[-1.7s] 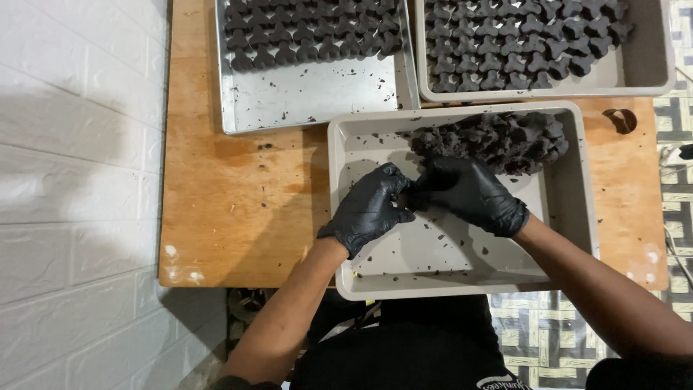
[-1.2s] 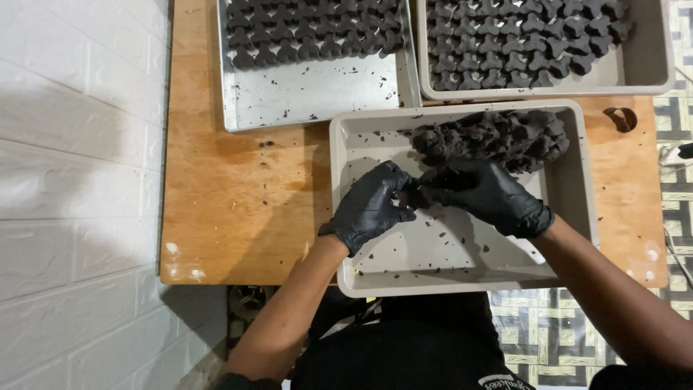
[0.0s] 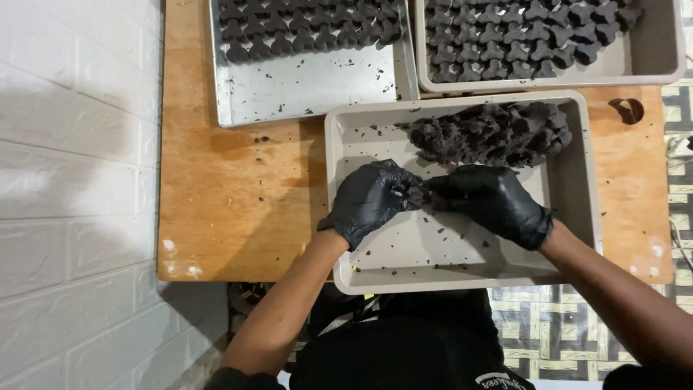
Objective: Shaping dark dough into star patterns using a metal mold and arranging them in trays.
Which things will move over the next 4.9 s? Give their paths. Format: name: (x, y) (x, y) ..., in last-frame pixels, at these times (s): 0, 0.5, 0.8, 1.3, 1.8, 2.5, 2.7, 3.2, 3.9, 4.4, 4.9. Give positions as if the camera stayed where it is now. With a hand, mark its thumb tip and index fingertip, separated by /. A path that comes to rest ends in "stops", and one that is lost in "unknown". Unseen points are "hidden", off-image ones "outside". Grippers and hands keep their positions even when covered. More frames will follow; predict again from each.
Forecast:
left hand: (420, 205)/(418, 187) (421, 203)/(413, 184) (422, 243)/(399, 202) (437, 264)/(414, 203) (434, 258)/(399, 205) (418, 232)/(385, 196) (427, 244)/(386, 198) (432, 260)/(415, 206) (430, 249)/(398, 194) (440, 256)/(412, 202) (420, 244)/(396, 199)
right hand: (427, 209)/(425, 190) (422, 197)/(416, 177) (419, 226)/(408, 201) (425, 228)/(415, 195) (417, 222)/(399, 187) (412, 211)/(407, 207) (420, 213)/(413, 209) (474, 181)/(470, 162) (435, 212)/(424, 179) (417, 210)/(416, 202) (427, 224)/(416, 211)

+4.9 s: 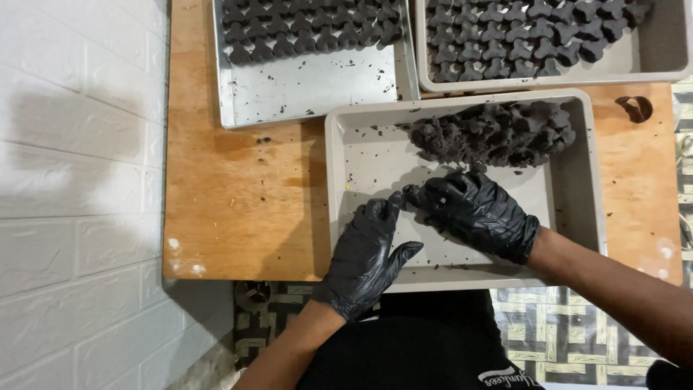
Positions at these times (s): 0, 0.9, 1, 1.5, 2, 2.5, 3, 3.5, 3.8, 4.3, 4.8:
small metal star mold: (409, 198) (412, 201) (413, 200) (413, 200) (411, 197) (411, 199) (418, 192) (427, 197) (422, 198) (413, 199) (406, 200)
left hand: (420, 242)/(397, 197) (416, 208)/(399, 198) (415, 217)/(404, 212) (411, 204)/(399, 198) (398, 182)/(383, 172) (390, 189)/(391, 169) (422, 213)/(418, 174) (425, 206)/(426, 176) (423, 202)/(410, 195) (400, 213)/(396, 186) (390, 206)/(392, 175)
right hand: (428, 222)/(418, 209) (420, 209)/(413, 186) (422, 210)/(416, 189) (426, 216)/(411, 193) (416, 222)/(406, 189) (422, 234)/(414, 208) (421, 216)/(415, 190) (430, 198)/(436, 194) (440, 204)/(439, 194) (427, 212)/(410, 196) (424, 218)/(402, 200)

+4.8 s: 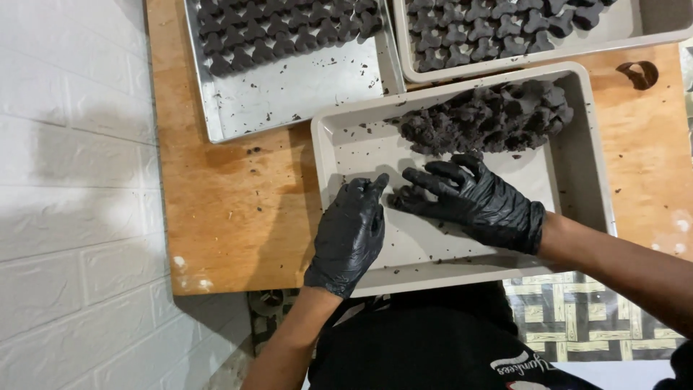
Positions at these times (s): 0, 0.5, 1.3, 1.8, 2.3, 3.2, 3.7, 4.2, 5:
small metal star mold: (400, 200) (400, 199) (408, 200) (410, 197) (411, 198) (412, 199) (411, 197) (357, 163) (316, 159)
dark dough star piece: (401, 200) (401, 200) (408, 200) (411, 198) (413, 199) (414, 198) (414, 197) (404, 200) (398, 195)
left hand: (384, 207)/(383, 177) (397, 216)/(384, 179) (409, 203)/(404, 180) (406, 208)/(409, 175) (414, 195)/(398, 171) (415, 200)/(396, 173) (411, 198)/(393, 172) (362, 175)/(352, 142) (322, 167)/(296, 140)
right hand: (420, 217)/(395, 202) (406, 212)/(386, 195) (418, 215)/(410, 187) (434, 204)/(431, 190) (419, 206)/(421, 195) (421, 205)/(418, 193) (420, 205)/(422, 191) (422, 210)/(414, 192) (414, 207)/(400, 192)

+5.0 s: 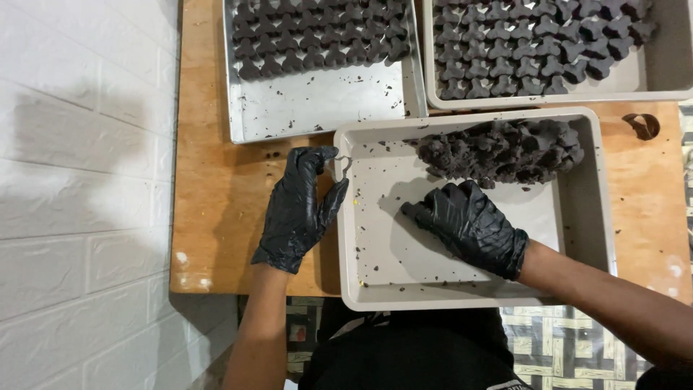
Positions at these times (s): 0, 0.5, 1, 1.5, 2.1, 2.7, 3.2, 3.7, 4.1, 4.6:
small metal star mold: (340, 168) (190, 123) (178, 119) (185, 119) (202, 120) (320, 137) (426, 203) (429, 200) (430, 204) (439, 211)
dark dough star piece: (408, 211) (304, 103) (246, 93) stops
small lump of dark dough: hidden hidden hidden hidden hidden hidden hidden hidden (514, 197) (501, 191)
left hand: (345, 176)/(323, 148) (198, 129)/(181, 113) (186, 126)/(177, 114) (192, 124)/(183, 111) (212, 131)/(200, 109) (325, 150)/(316, 133) (428, 214)/(428, 182) (435, 214)/(428, 183) (434, 212)/(429, 187) (436, 218)/(435, 190)
right hand: (426, 224)/(414, 209) (301, 113)/(288, 101) (234, 87)/(215, 88) (234, 99)/(216, 74) (435, 78)/(439, 27) (562, 177)/(573, 149) (551, 179)/(588, 134) (536, 182)/(574, 151) (508, 206)/(513, 188) (512, 187)/(510, 178)

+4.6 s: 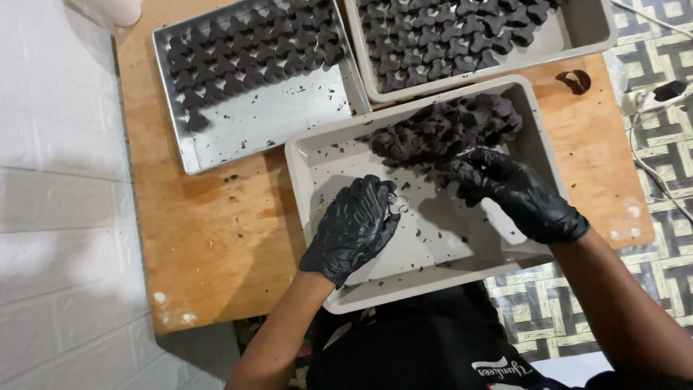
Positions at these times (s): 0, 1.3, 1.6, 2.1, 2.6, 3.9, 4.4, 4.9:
small metal star mold: (397, 204) (365, 195) (366, 198) (387, 204) (398, 200) (391, 203) (396, 197) (396, 198)
small lump of dark dough: (446, 173) (388, 216) (437, 234) (452, 183) (403, 194) (394, 196) (399, 199) (400, 199)
left hand: (396, 211)/(387, 184) (372, 205)/(351, 174) (374, 205)/(349, 176) (389, 216)/(381, 184) (402, 207)/(385, 178) (398, 214)/(381, 178) (399, 209)/(396, 185) (391, 207)/(387, 177)
right hand: (454, 167)/(453, 159) (394, 239)/(387, 219) (452, 248)/(434, 238) (446, 193)/(449, 171) (416, 192)/(408, 178) (391, 198)/(392, 171) (420, 194)/(417, 165) (420, 196)/(420, 173)

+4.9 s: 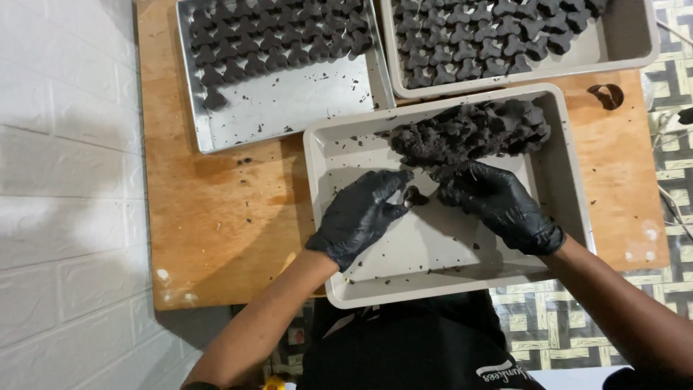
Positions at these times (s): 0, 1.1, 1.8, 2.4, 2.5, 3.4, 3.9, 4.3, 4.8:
left hand: (407, 205)/(406, 174) (408, 205)/(409, 181) (414, 208)/(417, 198) (415, 201)/(412, 190) (427, 206)/(417, 189) (421, 201)/(419, 179) (422, 206)/(415, 181) (421, 207)/(417, 178) (425, 205)/(422, 176)
right hand: (440, 196)/(442, 172) (430, 195)/(430, 176) (420, 214)/(426, 187) (425, 202)/(416, 180) (427, 206)/(415, 190) (418, 213)/(406, 190) (410, 219)/(406, 194) (408, 202)/(412, 185) (419, 214)/(420, 188)

